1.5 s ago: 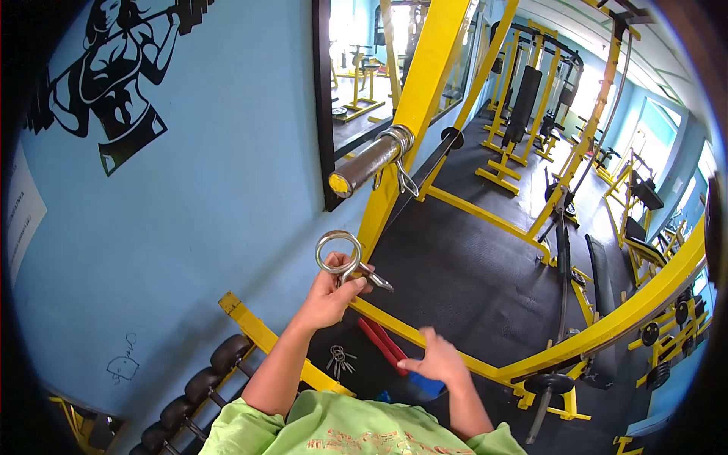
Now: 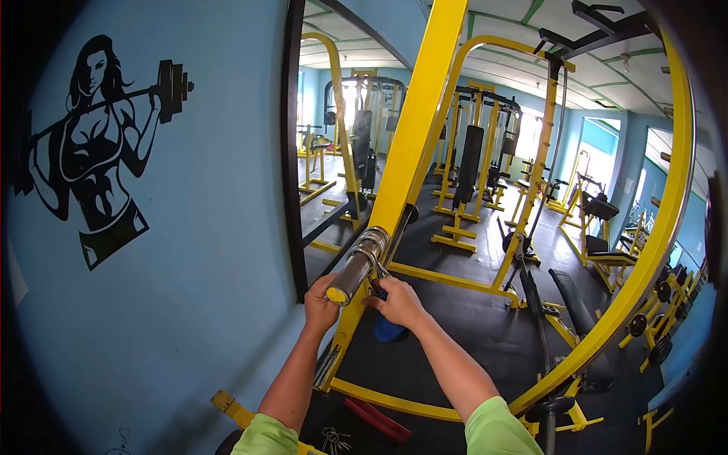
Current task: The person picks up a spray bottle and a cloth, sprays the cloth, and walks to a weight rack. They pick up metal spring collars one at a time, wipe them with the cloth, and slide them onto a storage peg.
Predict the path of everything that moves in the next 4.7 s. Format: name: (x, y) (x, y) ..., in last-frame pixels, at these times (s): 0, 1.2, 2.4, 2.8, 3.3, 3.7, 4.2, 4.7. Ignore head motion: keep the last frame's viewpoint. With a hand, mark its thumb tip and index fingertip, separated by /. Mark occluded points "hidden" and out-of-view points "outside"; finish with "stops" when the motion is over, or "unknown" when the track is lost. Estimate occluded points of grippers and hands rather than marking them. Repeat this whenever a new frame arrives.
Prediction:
blue and grey cloth: (388, 329) (424, 405) (484, 435) (447, 432) (411, 441) (399, 437) (429, 411) (500, 417)
metal spring collar: hidden hidden hidden hidden hidden (337, 433) (368, 425) (477, 405)
left hand: (343, 290)/(342, 277) (415, 389)/(419, 389) (505, 449)/(502, 441) outside (353, 444)/(338, 447) (342, 434)/(327, 431) (364, 424)/(358, 421) (473, 404)/(464, 399)
right hand: (365, 302)/(375, 287) (429, 392)/(434, 381) (495, 426)/(479, 422) (447, 412)/(433, 414) (401, 417)/(390, 419) (384, 416)/(375, 417) (419, 386)/(410, 387) (495, 409)/(486, 409)

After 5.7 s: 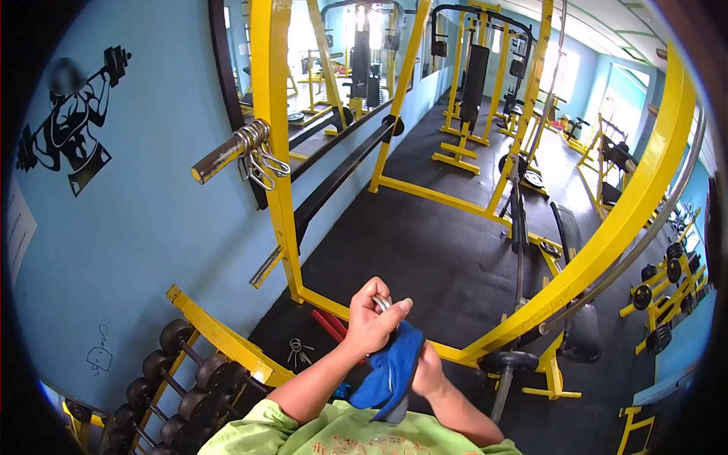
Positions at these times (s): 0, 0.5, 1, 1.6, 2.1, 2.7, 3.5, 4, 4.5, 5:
blue and grey cloth: (389, 371) (401, 366) (393, 378) (385, 337) (406, 338) (420, 342) (371, 358) (393, 347) (414, 350) (423, 342)
metal spring collar: (383, 305) (416, 314) (370, 311) (387, 306) (388, 339) (408, 331) (383, 324) (376, 355) (378, 354) (366, 352)
left hand: (404, 302)/(380, 304) (438, 314)/(410, 316) (381, 259)/(356, 266) (415, 312)/(383, 304) (385, 383)/(386, 339) (393, 346)/(390, 342) (382, 309)/(369, 314) (374, 295)/(372, 305) (393, 300)/(384, 307) (402, 313)/(393, 316)
right hand: (396, 349)/(388, 342) (408, 338)/(399, 336) (412, 364)/(399, 354) (380, 331)/(377, 316) (406, 333)/(399, 330) (415, 338)/(417, 333) (376, 357)/(365, 346) (398, 343)/(393, 328) (420, 338)/(415, 328) (429, 347)/(426, 339)

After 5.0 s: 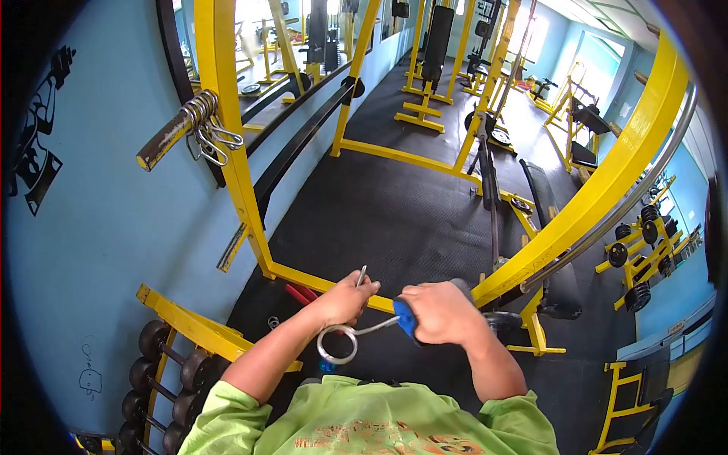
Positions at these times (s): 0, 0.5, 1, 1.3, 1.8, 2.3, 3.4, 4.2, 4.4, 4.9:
blue and grey cloth: (406, 317) (403, 306) (385, 319) (372, 331) (395, 332) (329, 290) (188, 239) (197, 223) (211, 235) (230, 267)
metal spring collar: (346, 334) (356, 310) (395, 279) (392, 281) (349, 306) (256, 310) (147, 171) (184, 129) (191, 125) (191, 128)
left hand: (379, 286)/(369, 291) (360, 255)/(350, 264) (377, 258)/(366, 264) (368, 253)/(358, 260) (330, 248)/(323, 264) (258, 261)/(253, 278) (154, 183)/(160, 171) (176, 162)/(175, 152) (179, 159)/(177, 147) (222, 239)/(227, 227)
right hand: (414, 322)/(409, 314) (409, 336)/(426, 309) (380, 322)/(382, 312) (378, 336)/(371, 319) (405, 333)/(403, 306) (293, 297)/(283, 268) (174, 199)/(183, 179) (190, 169)/(215, 155) (201, 164)/(231, 159) (227, 213)/(244, 206)

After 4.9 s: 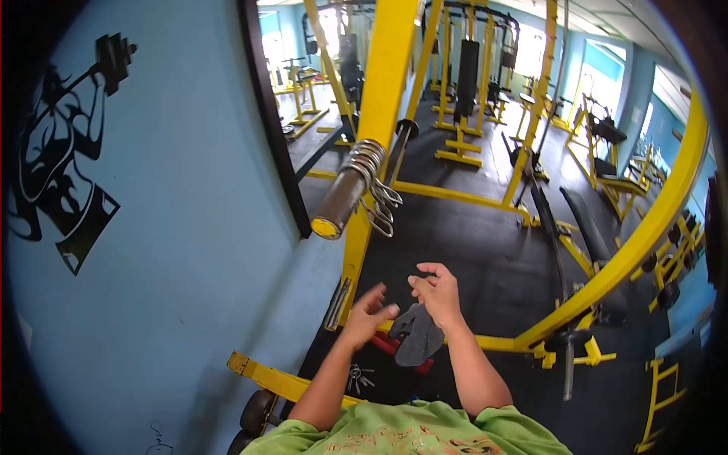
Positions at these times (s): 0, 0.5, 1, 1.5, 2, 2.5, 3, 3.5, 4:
blue and grey cloth: (416, 334) (446, 351) (476, 353) (451, 396) (417, 374) (405, 381) (411, 373) (436, 374) (487, 354)
metal spring collar: hidden hidden hidden hidden hidden (357, 372) (382, 370) (395, 370) (472, 326)
left hand: (394, 306)/(386, 292) (433, 340)/(428, 342) (518, 363)/(506, 368) (461, 386)/(459, 388) (378, 375)/(368, 384) (367, 368)/(345, 370) (391, 370)/(377, 367) (396, 364)/(387, 363) (478, 321)/(463, 315)
right hand: (410, 281)/(419, 271) (451, 350)/(447, 337) (479, 347)/(471, 337) (451, 391)/(445, 390) (425, 366)/(415, 371) (410, 376)/(401, 380) (416, 367)/(408, 371) (442, 368)/(436, 369) (489, 351)/(484, 344)

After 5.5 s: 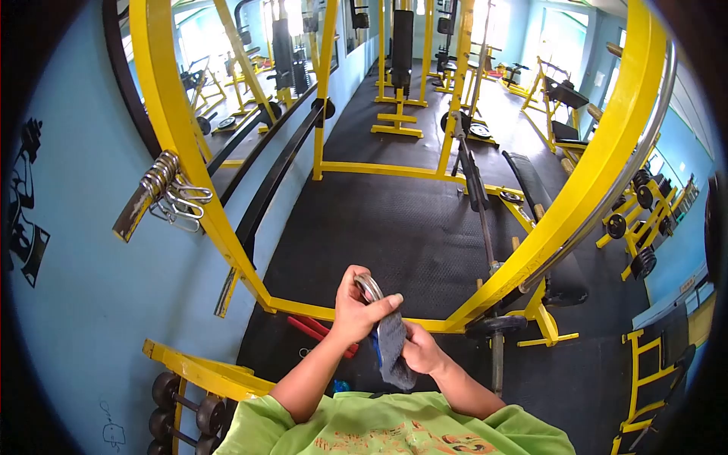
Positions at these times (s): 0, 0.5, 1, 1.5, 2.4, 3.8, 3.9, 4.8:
blue and grey cloth: (392, 350) (393, 327) (390, 292) (404, 311) (377, 359) (389, 363) (394, 372) (285, 343)
metal spring collar: (370, 291) (377, 297) (376, 352) (376, 308) (364, 314) (347, 350) (347, 354) (251, 353)
left hand: (398, 299)/(371, 282) (395, 305)/(374, 289) (402, 318)/(384, 310) (382, 347)/(375, 322) (363, 304)/(346, 308) (380, 333)/(361, 331) (380, 341)/(362, 338) (223, 314)/(228, 329)
right hand: (391, 338)/(380, 338) (390, 320)/(397, 304) (396, 313)/(401, 296) (407, 302)/(409, 297) (376, 343)/(376, 339) (369, 343)/(370, 339) (368, 352)/(367, 350) (283, 347)/(277, 304)

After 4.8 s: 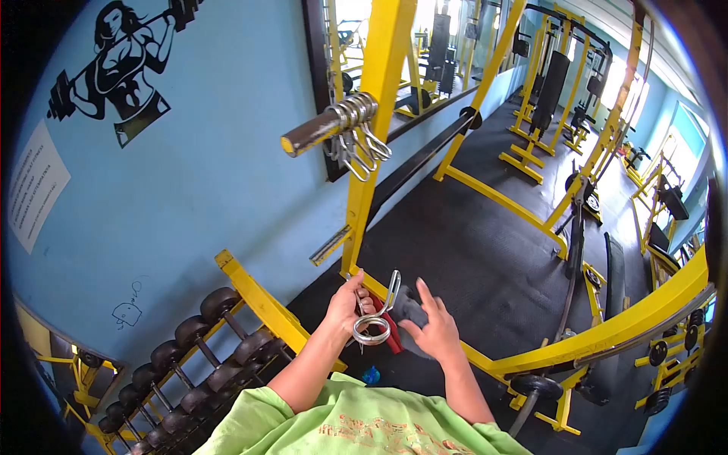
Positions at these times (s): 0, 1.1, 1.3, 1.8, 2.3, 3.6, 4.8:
blue and grey cloth: (412, 322) (317, 237) (319, 225) (349, 212) (362, 250) (413, 379) (419, 375)
metal spring collar: (374, 318) (298, 172) (302, 155) (338, 130) (343, 128) hidden hidden
metal spring collar: (363, 335) (363, 335) (363, 335) (363, 335) (363, 335) (363, 335) (394, 337)
left hand: (359, 270)/(358, 286) (304, 197)/(292, 179) (310, 181)/(295, 162) (332, 156)/(327, 143) (341, 165)/(309, 137) (408, 370)/(406, 364) (397, 325)/(387, 326)
right hand: (405, 324)/(425, 285) (303, 208)/(314, 201) (306, 191)/(316, 186) (339, 173)/(348, 169) (359, 223)/(387, 209) (421, 371)/(413, 369) (410, 368)/(415, 362)

